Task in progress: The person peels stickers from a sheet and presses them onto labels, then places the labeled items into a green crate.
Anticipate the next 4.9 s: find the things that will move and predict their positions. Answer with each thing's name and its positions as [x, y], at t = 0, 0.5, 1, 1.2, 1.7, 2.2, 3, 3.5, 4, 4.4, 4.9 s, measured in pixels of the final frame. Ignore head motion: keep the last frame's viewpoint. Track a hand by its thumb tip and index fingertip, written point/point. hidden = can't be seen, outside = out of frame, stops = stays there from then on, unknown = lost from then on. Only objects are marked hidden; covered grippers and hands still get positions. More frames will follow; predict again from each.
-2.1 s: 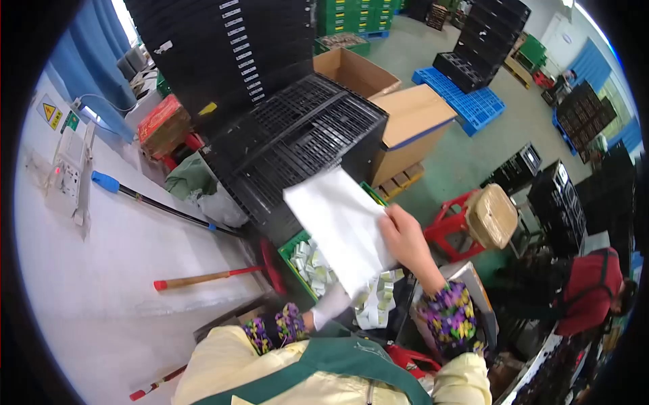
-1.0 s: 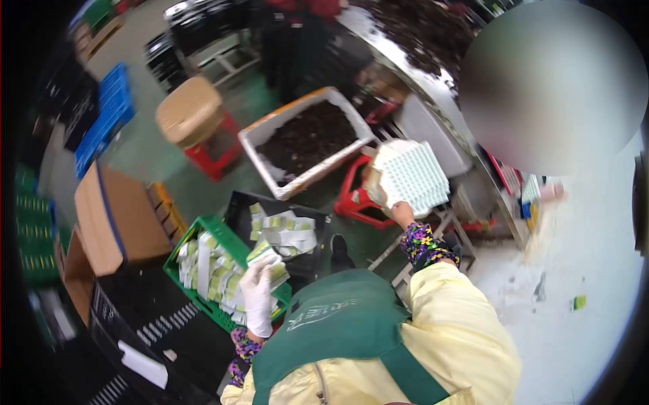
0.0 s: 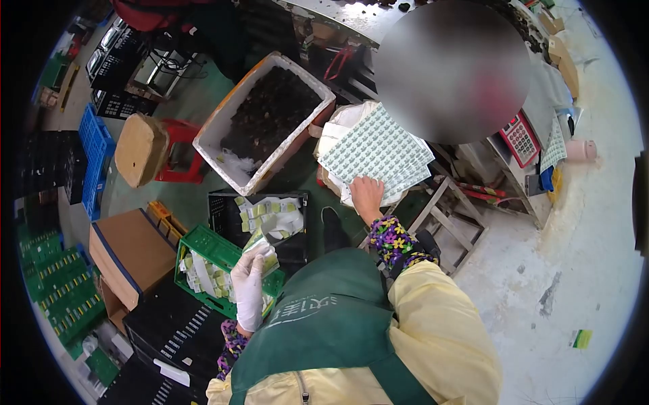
sheet of small green stickers: [371, 154] [373, 156] [373, 159] [319, 196] [252, 291] [199, 307] [205, 320] [204, 322] [208, 326] [208, 329] [217, 325]
long strip of green and white labels: [262, 251] [260, 261] [264, 268] [277, 261] [205, 284] [176, 328] hidden hidden hidden hidden hidden
left hand: [261, 256]/[265, 247] [259, 260]/[264, 252] [259, 263]/[267, 255] [257, 248]/[280, 245] [227, 269]/[238, 264] [188, 332]/[192, 322] [180, 332]/[166, 319] [171, 330]/[163, 319] [176, 348]/[167, 334] [172, 358]/[157, 341] [181, 342]/[181, 334]
right hand: [356, 186]/[357, 184] [355, 192]/[362, 193] [366, 196]/[366, 194] [345, 228]/[340, 227] [269, 348]/[260, 341] outside [180, 330]/[190, 324] [203, 338]/[193, 327] [209, 327]/[212, 319] [210, 335]/[214, 327] [210, 336]/[219, 328]

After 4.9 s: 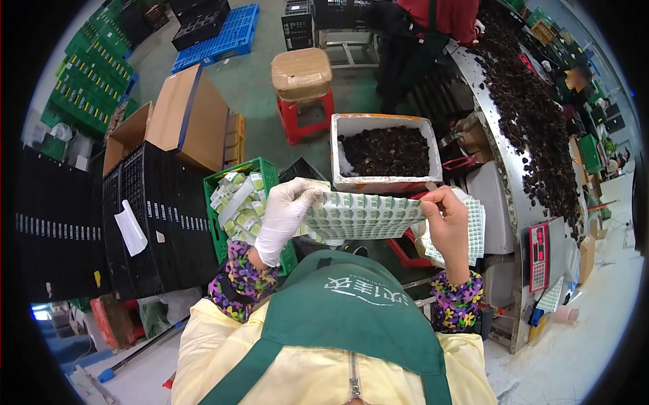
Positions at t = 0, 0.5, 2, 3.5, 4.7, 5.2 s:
sheet of small green stickers: [363, 215] [367, 214] [375, 253] [374, 251] [372, 257] [368, 243]
long strip of green and white labels: hidden hidden [346, 190] [341, 219] [349, 200] [347, 197]
left hand: [319, 193]/[325, 189] [323, 190]/[329, 180] [354, 244]/[358, 238] [353, 244]/[356, 238] [357, 255]/[357, 250] [355, 243]/[356, 231]
right hand: [422, 201]/[424, 204] [421, 195]/[423, 200] [354, 141]/[351, 148] [348, 189]/[347, 194] [356, 177]/[350, 179] [355, 190]/[353, 194]

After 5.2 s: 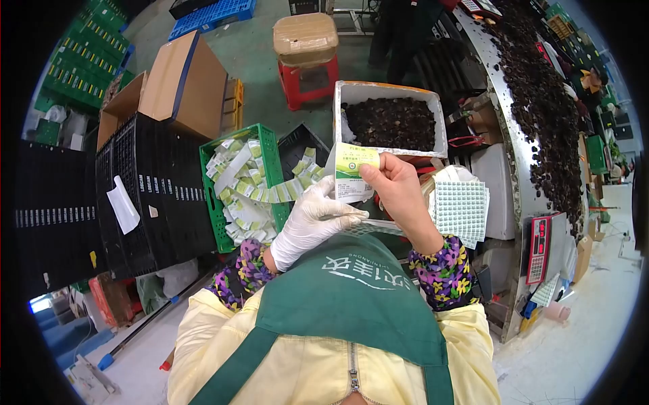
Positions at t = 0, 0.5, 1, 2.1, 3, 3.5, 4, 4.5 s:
sheet of small green stickers: [373, 227] [375, 237] [375, 232] [375, 235] [372, 222] [349, 198] [346, 201] [339, 201]
long strip of green and white labels: [353, 174] [357, 178] [353, 181] [361, 173] [339, 187] [314, 167] stops
left hand: [359, 227]/[361, 212] [355, 223]/[360, 216] [356, 225]/[361, 216] [357, 235]/[359, 227] [350, 219]/[351, 210] [327, 183]/[330, 176] [331, 175]/[333, 172] [326, 171]/[330, 171]
right hand: [362, 167]/[359, 171] [379, 162]/[371, 173] [364, 162]/[356, 169] [377, 145]/[371, 149] [364, 177]/[363, 171] [386, 201]/[394, 193] [376, 192]/[376, 183] [375, 194]/[372, 194]

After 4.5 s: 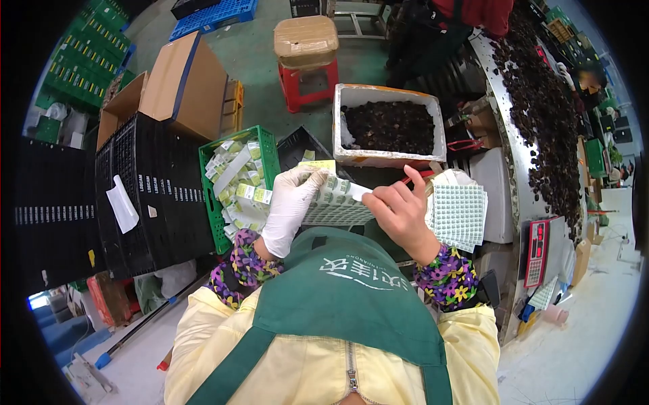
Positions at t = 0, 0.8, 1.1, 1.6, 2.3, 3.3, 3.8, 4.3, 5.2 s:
sheet of small green stickers: [338, 204] [363, 232] [356, 215] [372, 241] [366, 221] [348, 213] [339, 210] [338, 202] [372, 238]
long strip of green and white labels: [317, 168] [331, 184] [330, 183] [355, 171] [332, 189] [334, 188] [310, 174] [316, 171] [338, 181]
left hand: [325, 174]/[328, 173] [348, 219]/[349, 209] [347, 216]/[350, 204] [356, 236]/[358, 228] [351, 223]/[352, 211] [354, 228]/[352, 219] [326, 191]/[328, 188] [331, 184]/[329, 187] [348, 224]/[346, 218]
right hand: [373, 196]/[370, 196] [368, 153]/[370, 160] [349, 184]/[351, 189] [371, 140]/[368, 145] [354, 182]/[359, 170] [355, 197]/[353, 183] [367, 206]/[374, 193] [355, 191]/[357, 178] [369, 145]/[368, 151]

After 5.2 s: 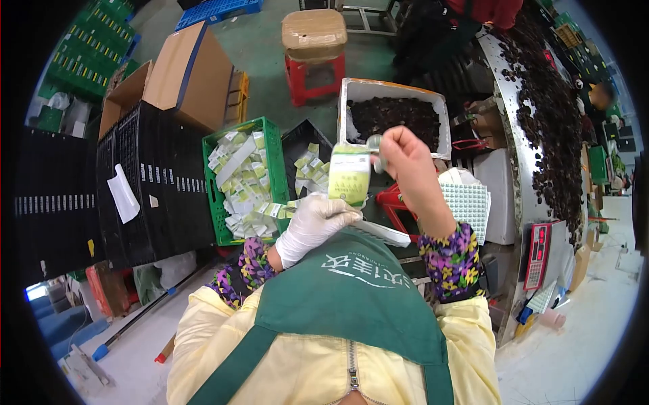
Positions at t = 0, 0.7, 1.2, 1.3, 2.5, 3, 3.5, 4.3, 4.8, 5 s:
sheet of small green stickers: [380, 234] [380, 226] [365, 219] [364, 216] [351, 205] [352, 206] [358, 204] [357, 203] [357, 205] [356, 208]
long strip of green and white labels: [349, 175] [355, 175] [343, 179] [343, 178] [338, 169] [337, 169] [344, 173] stops
left hand: [357, 219]/[354, 213] [360, 227]/[360, 220] [356, 214]/[356, 205] [357, 213]/[357, 204] [347, 177]/[350, 168] [348, 174]/[349, 169] [352, 178]/[354, 174] [350, 181]/[353, 175] [349, 183]/[351, 178] [351, 187]/[353, 183]
right hand: [381, 140]/[380, 146] [372, 163]/[372, 168] [362, 185]/[366, 164] [360, 184]/[364, 166] [365, 186]/[371, 189] [363, 188]/[368, 192] [370, 181]/[374, 186] [366, 186]/[373, 187] [370, 185]/[377, 187] [368, 184]/[373, 170]

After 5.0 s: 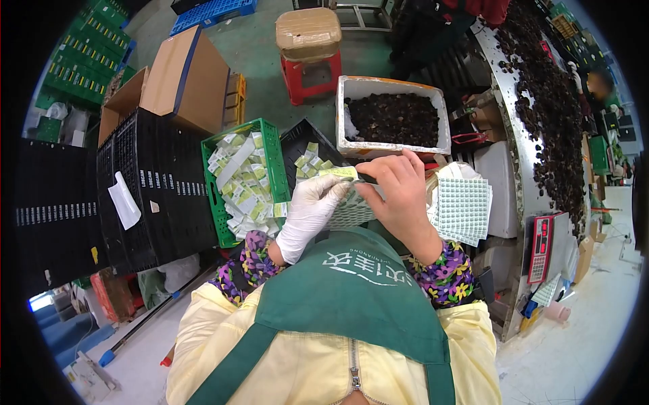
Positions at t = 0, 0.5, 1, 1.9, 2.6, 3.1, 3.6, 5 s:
sheet of small green stickers: [352, 208] [358, 206] [378, 241] [374, 234] [371, 229] [349, 190] [360, 188] [349, 188]
long strip of green and white labels: [338, 173] [332, 172] [359, 163] [351, 162] [334, 179] [323, 163] [312, 146] hidden
left hand: [347, 187]/[349, 182] [338, 186]/[340, 187] [360, 230]/[359, 226] [361, 224]/[361, 218] [357, 216]/[358, 202] [296, 160]/[307, 166] [315, 158]/[318, 147] [311, 161]/[312, 157]
right hand: [363, 183]/[367, 169] [384, 159]/[383, 167] [387, 99]/[381, 103] [363, 139]/[356, 147] [351, 179]/[354, 161] [417, 181]/[415, 160] [413, 185]/[417, 171] [410, 181]/[407, 175]

